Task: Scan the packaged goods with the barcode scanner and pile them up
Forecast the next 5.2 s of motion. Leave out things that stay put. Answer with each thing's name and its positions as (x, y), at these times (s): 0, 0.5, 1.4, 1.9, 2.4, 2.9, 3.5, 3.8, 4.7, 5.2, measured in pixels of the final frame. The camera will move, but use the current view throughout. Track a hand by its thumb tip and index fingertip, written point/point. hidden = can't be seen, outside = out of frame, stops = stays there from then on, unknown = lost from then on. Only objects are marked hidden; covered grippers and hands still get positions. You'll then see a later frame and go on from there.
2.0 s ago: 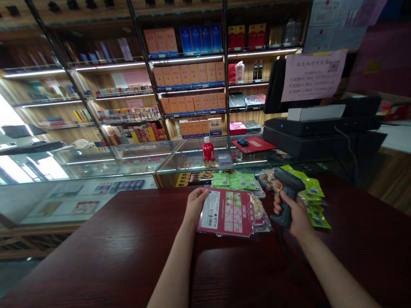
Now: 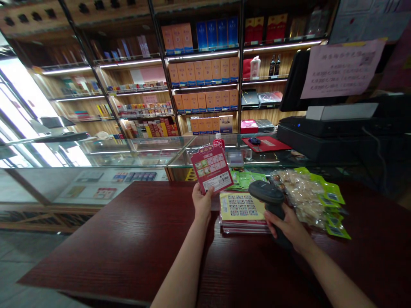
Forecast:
black barcode scanner: (272, 204) (276, 203) (276, 206) (277, 205) (280, 204) (282, 202) (285, 199) (285, 199) (271, 206) (270, 207)
red sticker packet: (212, 168) (198, 176) (192, 203) (192, 201) (190, 201) (189, 203) (188, 207) stops
yellow sticker packet: (243, 206) (243, 206) (243, 206) (243, 206) (243, 206) (243, 206) (246, 205) (241, 205) (214, 170) (214, 170)
left hand: (214, 187)/(208, 183) (198, 189)/(192, 186) (197, 215)/(195, 205) (195, 212)/(194, 204) (188, 212)/(188, 206) (192, 206)/(191, 199) (231, 213)/(228, 192) (224, 203)/(222, 197) (218, 190)/(211, 189) (216, 188)/(212, 187)
right hand: (263, 210)/(267, 210) (267, 208)/(267, 204) (267, 210)/(271, 208) (267, 210)/(271, 209) (269, 209)/(274, 207) (272, 207)/(272, 202) (275, 202)/(274, 197) (277, 203)/(275, 198) (263, 215)/(263, 210) (262, 215)/(261, 212)

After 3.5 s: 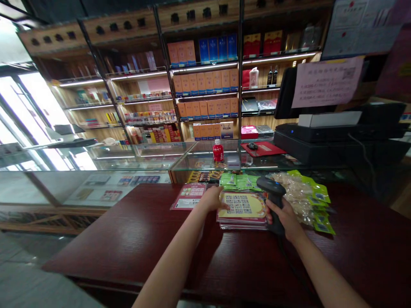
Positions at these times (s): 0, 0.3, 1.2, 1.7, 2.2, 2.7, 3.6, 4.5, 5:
black barcode scanner: (274, 198) (274, 197) (262, 203) (260, 204) (264, 203) (271, 203) (269, 205) (274, 200) (274, 199)
yellow sticker packet: (241, 204) (237, 204) (213, 172) (213, 172) (211, 173) (198, 175) (190, 198) (187, 196) (187, 196)
left hand: (228, 212)/(226, 193) (222, 202)/(220, 197) (216, 190)/(210, 189) (215, 189)/(211, 187) (215, 189)/(210, 190) (196, 189)/(192, 187) (186, 209)/(193, 206) (228, 199)/(221, 195) (218, 199)/(214, 199)
right hand: (265, 200)/(266, 196) (266, 200)/(266, 196) (254, 210)/(255, 207) (253, 211)/(254, 209) (256, 208)/(257, 204) (263, 205)/(264, 203) (261, 208)/(264, 208) (265, 203)/(265, 199) (264, 202)/(265, 198)

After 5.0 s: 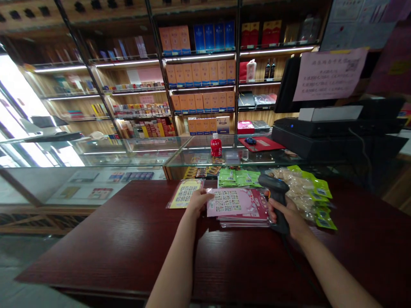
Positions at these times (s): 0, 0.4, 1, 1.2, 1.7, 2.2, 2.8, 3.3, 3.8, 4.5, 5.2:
black barcode scanner: (277, 196) (277, 195) (264, 200) (263, 202) (264, 202) (271, 198) (275, 199) (274, 200) (275, 200) (277, 196) (278, 197)
pink sticker packet: (232, 202) (224, 188) (212, 167) (210, 167) (209, 166) (209, 167) (191, 176) (185, 197) stops
left hand: (217, 196)/(212, 196) (212, 191)/(209, 188) (213, 186)/(207, 188) (213, 186)/(206, 189) (212, 185)/(206, 188) (212, 185)/(206, 188) (189, 192)/(182, 192) (174, 206)/(171, 204) (182, 208)/(179, 204) (232, 200)/(232, 194) (219, 196)/(215, 196)
right hand: (268, 199)/(267, 195) (269, 199)/(267, 195) (256, 209)/(259, 207) (256, 210)/(257, 207) (257, 210)/(257, 207) (263, 202)/(267, 205) (266, 201)/(270, 202) (265, 202)/(268, 201) (265, 203)/(266, 199) (268, 198)/(268, 195) (269, 198)/(269, 195)

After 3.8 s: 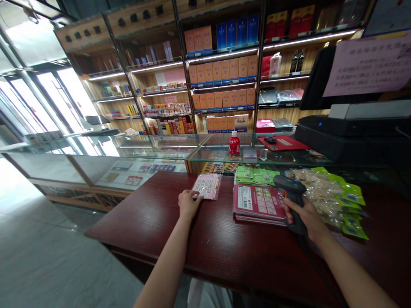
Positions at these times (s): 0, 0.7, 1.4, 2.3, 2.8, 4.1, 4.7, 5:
black barcode scanner: (293, 198) (296, 194) (297, 194) (294, 194) (285, 196) (290, 196) stops
red sticker packet: (259, 201) (259, 201) (253, 200) (242, 170) (233, 164) (227, 165) (205, 182) (206, 184)
left hand: (201, 196)/(198, 193) (248, 194)/(248, 188) (235, 190)/(231, 189) (233, 183)/(228, 175) (233, 181)/(228, 176) (224, 179)/(217, 177) (196, 188)/(191, 185) (195, 188)/(188, 186)

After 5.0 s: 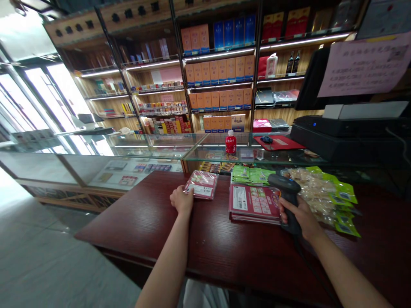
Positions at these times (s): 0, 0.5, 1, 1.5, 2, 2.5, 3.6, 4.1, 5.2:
black barcode scanner: (288, 197) (288, 196) (291, 193) (292, 192) (293, 192) (295, 192) (278, 196) (282, 196) (285, 198)
red sticker packet: (255, 200) (255, 200) (255, 200) (255, 200) (254, 198) (246, 183) (227, 162) (226, 162) (201, 181)
left hand: (191, 188)/(184, 186) (211, 198)/(209, 191) (211, 194)/(210, 187) (240, 191)/(233, 184) (233, 189)/(230, 190) (228, 186)/(226, 182) (229, 182)/(223, 178) (229, 182)/(223, 178) (192, 188)/(185, 186)
right hand: (278, 199)/(279, 196) (277, 198)/(278, 196) (281, 196)/(280, 193) (283, 193)/(283, 191) (284, 192)/(283, 190) (286, 192)/(284, 189) (270, 201)/(272, 201) (273, 199)/(276, 200) (275, 199)/(279, 200)

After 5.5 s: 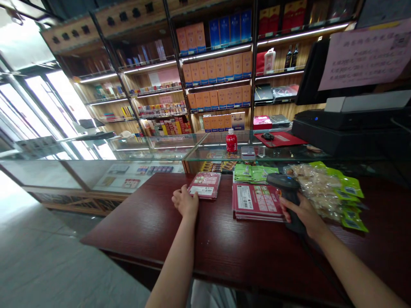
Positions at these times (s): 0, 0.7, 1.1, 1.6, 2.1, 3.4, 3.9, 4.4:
black barcode scanner: (288, 195) (290, 195) (292, 193) (295, 190) (299, 188) (286, 193) stops
red sticker packet: (258, 199) (258, 199) (258, 199) (257, 197) (251, 190) (228, 160) (229, 160) (212, 167)
left hand: (195, 192)/(187, 187) (212, 192)/(210, 187) (238, 187)/(233, 185) (236, 188)/(230, 190) (233, 182)/(229, 183) (231, 180)/(225, 176) (230, 179)/(225, 177) (207, 176)/(203, 179)
right hand: (278, 198)/(283, 199) (279, 197)/(282, 195) (282, 194)/(282, 192) (285, 191)/(284, 188) (291, 190)/(288, 187) (276, 198)/(280, 199) stops

